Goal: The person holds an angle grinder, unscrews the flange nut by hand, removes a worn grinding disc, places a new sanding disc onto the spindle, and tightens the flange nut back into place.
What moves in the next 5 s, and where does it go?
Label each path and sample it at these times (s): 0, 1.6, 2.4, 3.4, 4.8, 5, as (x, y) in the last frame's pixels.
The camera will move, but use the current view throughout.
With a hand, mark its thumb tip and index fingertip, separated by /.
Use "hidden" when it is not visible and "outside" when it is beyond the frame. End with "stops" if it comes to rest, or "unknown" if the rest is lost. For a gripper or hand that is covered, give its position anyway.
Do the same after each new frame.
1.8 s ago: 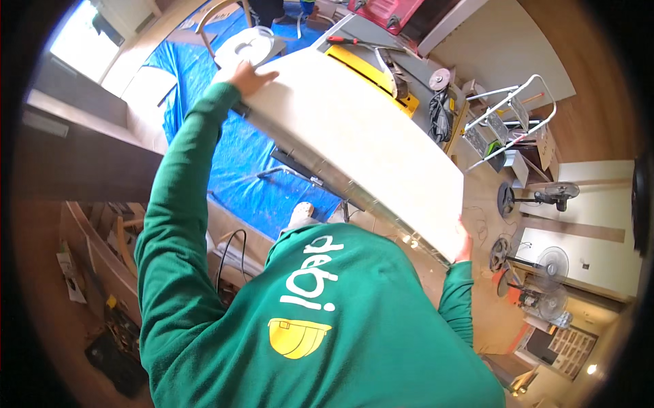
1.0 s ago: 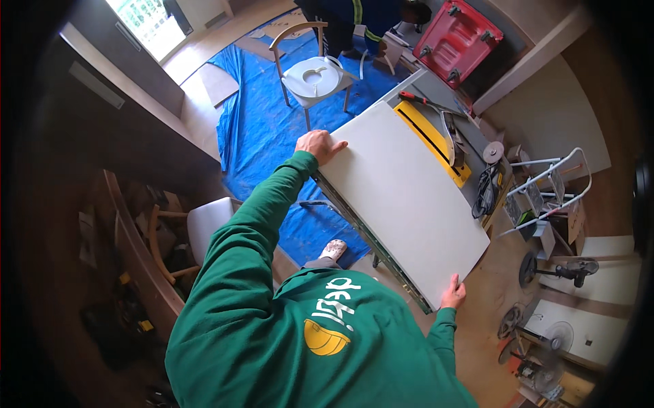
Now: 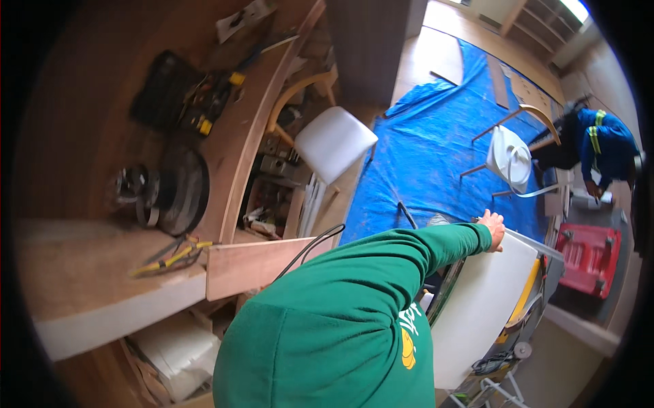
white laminated panel: (478, 304) (461, 287) hidden hidden hidden hidden
metal try square with black handle: hidden (521, 311) (553, 170) (530, 36) outside outside
left hand: (499, 253)/(497, 231) (312, 182)/(308, 181) (403, 78)/(395, 76) outside outside outside
right hand: (440, 379)/(432, 381) (513, 318)/(513, 328) (565, 187)/(563, 186) (533, 36)/(530, 41) outside outside

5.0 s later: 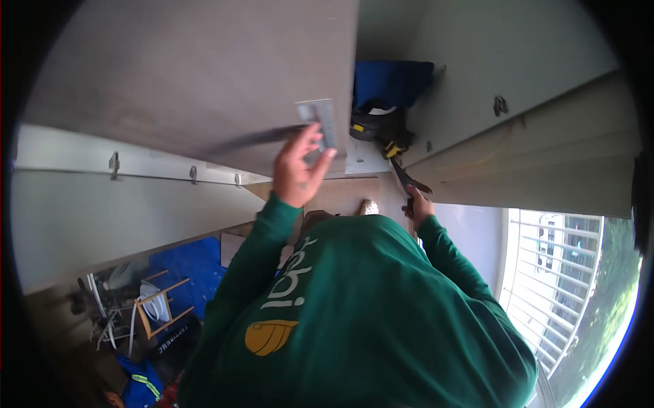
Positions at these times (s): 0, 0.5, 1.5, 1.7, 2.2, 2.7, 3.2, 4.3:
metal try square with black handle: (406, 181) (379, 172) (293, 141) (300, 141) (305, 134) (294, 144) hidden hidden
gray-brown cabinet door with recessed handle: (204, 76) (256, 125) (247, 187) (242, 183) (246, 194) (249, 192) (248, 177) (291, 36)
left hand: (330, 150)/(317, 123) (328, 158)/(319, 146) (308, 205)/(286, 209) (308, 205)/(287, 209) (313, 217)/(294, 221) (312, 215)/(296, 217) (305, 188)/(291, 185) (310, 351)/(303, 351)
right hand: (410, 186)/(407, 193) (381, 175)/(380, 187) (298, 134)/(295, 146) (298, 143)/(296, 150) (305, 139)/(306, 144) (294, 130)/(296, 130) (338, 155)/(339, 151) (375, 204)/(367, 200)

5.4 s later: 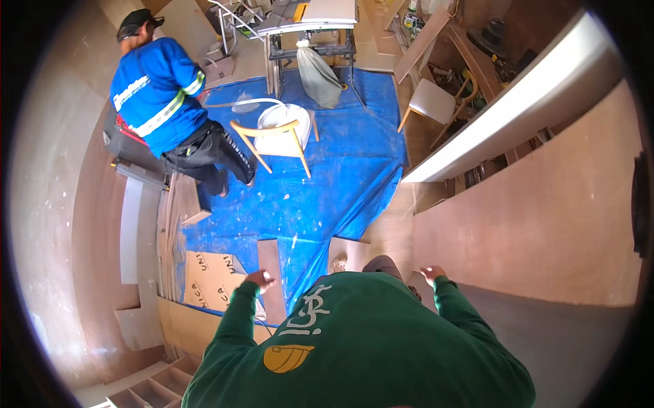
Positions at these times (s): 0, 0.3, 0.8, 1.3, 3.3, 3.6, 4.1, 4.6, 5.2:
brown flap sanding disc: hidden hidden hidden hidden (357, 110) (407, 99) (392, 11) (353, 25) (336, 35)
left hand: (277, 281)/(269, 277) (318, 163)/(310, 156) (354, 100)/(348, 96) (370, 75)/(366, 74) (366, 99)/(357, 94) (402, 77)/(408, 82) outside (357, 2)/(358, 7) (336, 15)/(331, 17)
right hand: (418, 268)/(424, 271) (411, 221)/(411, 226) (421, 68)/(424, 70) (456, 64)/(466, 60) (476, 65)/(481, 58) (470, 66)/(477, 58) (460, 59)/(464, 51) (425, 42)/(427, 44) outside

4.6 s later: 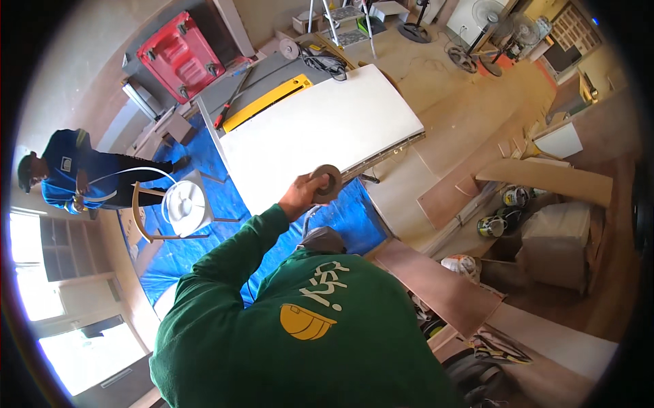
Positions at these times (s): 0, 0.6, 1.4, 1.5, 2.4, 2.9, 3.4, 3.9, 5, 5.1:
brown flap sanding disc: (325, 184) (309, 161) (304, 157) stops
corded angle grinder with worn disc: (319, 59) (319, 59) (312, 55) (316, 61) (307, 121) (305, 119) (304, 108) (299, 102) (293, 94) (292, 94)
left hand: (326, 176)/(333, 180) (305, 149)/(296, 146) (302, 151)/(285, 146) (307, 127)/(293, 125) (290, 129)/(294, 130) (283, 127)/(296, 128) (287, 132)/(291, 135) (288, 132)/(296, 128) (283, 125)/(267, 127) (281, 127)/(261, 119)
right hand: (404, 300)/(407, 301) (371, 108)/(378, 91) (316, 63)/(317, 65) (321, 70)/(321, 73) (308, 134)/(314, 132) (309, 132)/(313, 133) (305, 118)/(311, 118) (300, 116)/(308, 112) (289, 121)/(304, 99) (289, 124)/(304, 102)

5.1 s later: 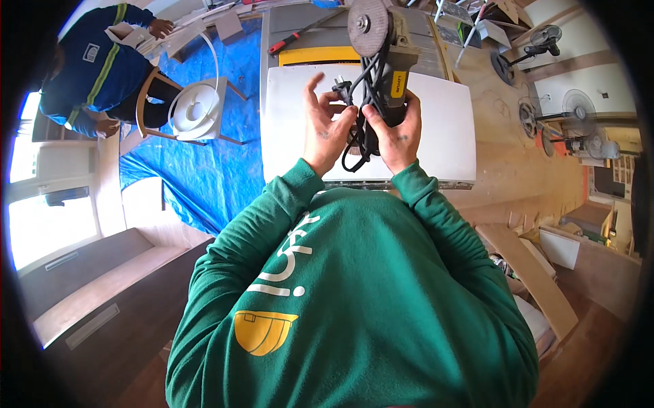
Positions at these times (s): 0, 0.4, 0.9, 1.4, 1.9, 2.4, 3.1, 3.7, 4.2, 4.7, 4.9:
corded angle grinder with worn disc: (386, 76) (385, 79) (386, 75) (433, 54) (417, 78) (469, 79) (485, 42) (527, 52) (492, 47) (460, 61) (456, 82)
left hand: (354, 107)/(334, 81) (346, 102)/(351, 84) (368, 129)/(348, 96) (286, 170)/(304, 144) (376, 9)/(390, 35) (140, 144)/(158, 141) (96, 182)/(109, 175) (340, 196)/(368, 153) (396, 54)/(401, 47) (451, 28)/(426, 26) outside
right hand: (365, 109)/(394, 93) (366, 109)/(387, 95) (371, 103)/(386, 90) (415, 82)/(429, 66) (403, 117)/(435, 80) (450, 106)/(466, 83) (485, 54)/(476, 34) (557, 71)/(526, 12) (489, 50)/(485, 32) (438, 76)/(470, 57) (434, 94)/(453, 68)

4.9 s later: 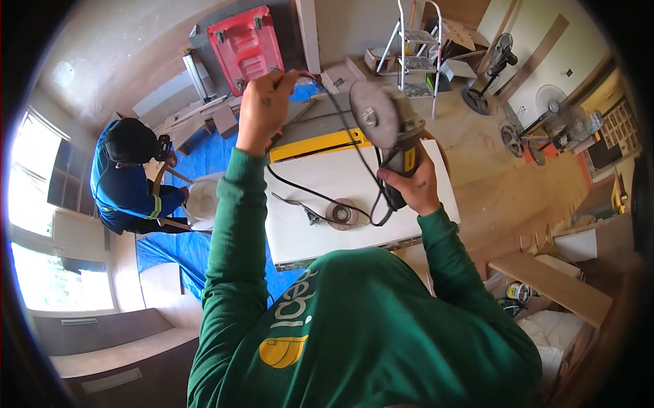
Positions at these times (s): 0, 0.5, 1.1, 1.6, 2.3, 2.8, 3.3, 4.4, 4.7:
corded angle grinder with worn disc: (399, 151) (446, 118) (421, 124) (404, 158) (435, 179) (415, 189) (391, 165) (355, 194) (358, 201)
left hand: (295, 82)/(289, 96) (304, 222)/(297, 192) (268, 174)/(270, 173) (166, 52)/(167, 56) (289, 107)/(282, 98) (346, 224)/(349, 200) (354, 149)/(354, 136) (330, 189)/(339, 173) (340, 198)/(343, 171)
right hand: (382, 168)/(395, 139) (456, 111)/(436, 104) (406, 127)/(416, 120) (394, 174)/(396, 153) (436, 176)/(422, 168) (416, 192)/(403, 187) (379, 184)/(391, 161) (373, 185)/(354, 174) (379, 199)/(357, 182)

